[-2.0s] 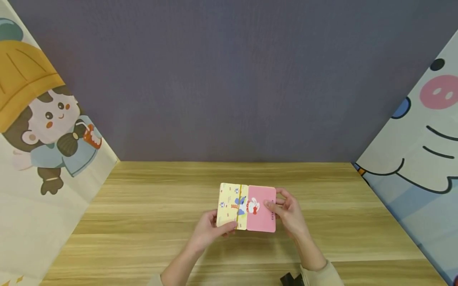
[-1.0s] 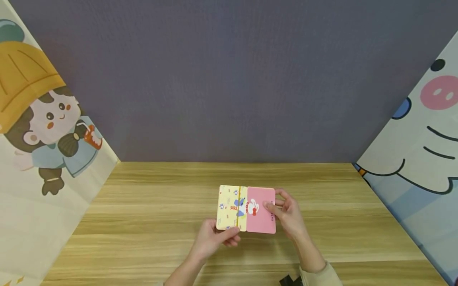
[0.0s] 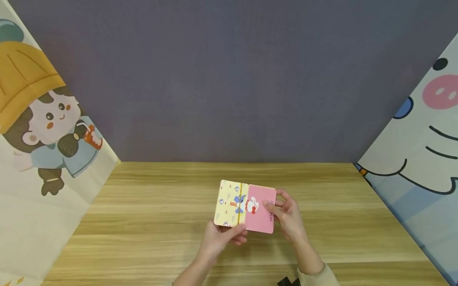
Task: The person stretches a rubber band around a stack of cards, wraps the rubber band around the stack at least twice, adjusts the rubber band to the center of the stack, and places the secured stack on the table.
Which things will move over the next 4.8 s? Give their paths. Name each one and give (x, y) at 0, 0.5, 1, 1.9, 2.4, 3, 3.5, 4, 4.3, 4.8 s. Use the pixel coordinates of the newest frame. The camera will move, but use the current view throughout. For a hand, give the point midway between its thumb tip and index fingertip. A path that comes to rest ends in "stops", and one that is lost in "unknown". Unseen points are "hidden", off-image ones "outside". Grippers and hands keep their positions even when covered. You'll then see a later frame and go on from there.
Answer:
stack of pink and yellow cartoon cards: (245, 207) (245, 210) (243, 212) (242, 216) (241, 219) (244, 213) (244, 207) stops
yellow rubber band: (240, 205) (239, 209) (237, 212) (236, 216) (236, 220) (239, 213) (240, 207) stops
left hand: (244, 226) (231, 206) (234, 194) (237, 196) (241, 199) (235, 196) (231, 210) (237, 222) (239, 224) (243, 226)
right hand: (268, 201) (268, 203) (266, 205) (263, 207) (261, 208) (265, 204) stops

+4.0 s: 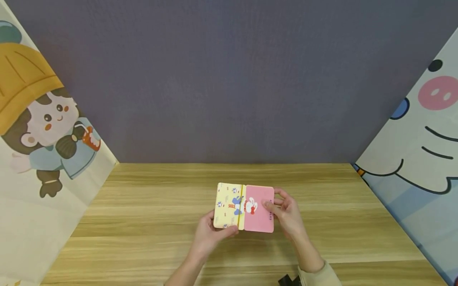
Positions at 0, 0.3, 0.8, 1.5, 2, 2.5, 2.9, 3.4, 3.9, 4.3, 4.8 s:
stack of pink and yellow cartoon cards: (244, 207) (244, 209) (244, 209) (244, 215) (243, 217) (243, 219) (240, 226) (243, 221) (250, 211) (252, 204) (252, 204)
yellow rubber band: (240, 207) (240, 208) (240, 208) (241, 215) (239, 217) (240, 220) (239, 226) (242, 221) (248, 211) (252, 203) (252, 204)
left hand: (237, 223) (238, 225) (242, 227) (234, 200) (238, 201) (241, 203) (243, 209) (242, 203) (231, 201) (232, 210) (237, 219)
right hand: (267, 201) (267, 201) (266, 202) (267, 207) (266, 208) (264, 209) (260, 214) (264, 210) (272, 202) (276, 197) (276, 198)

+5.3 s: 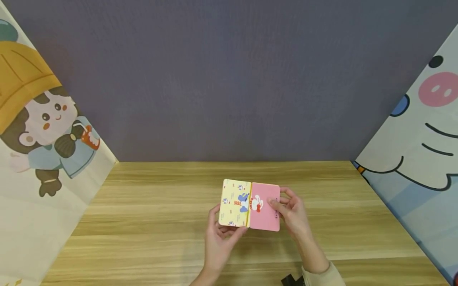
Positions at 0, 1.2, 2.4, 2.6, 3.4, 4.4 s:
stack of pink and yellow cartoon cards: (250, 205) (248, 205) (245, 202) (244, 202) (241, 206) (241, 211)
yellow rubber band: (249, 205) (249, 205) (244, 202) (244, 202) (241, 206) (240, 211)
left hand: (239, 218) (237, 218) (223, 202) (223, 203) (223, 207) (222, 211)
right hand: (273, 199) (271, 198) (265, 196) (263, 196) (260, 201) (261, 206)

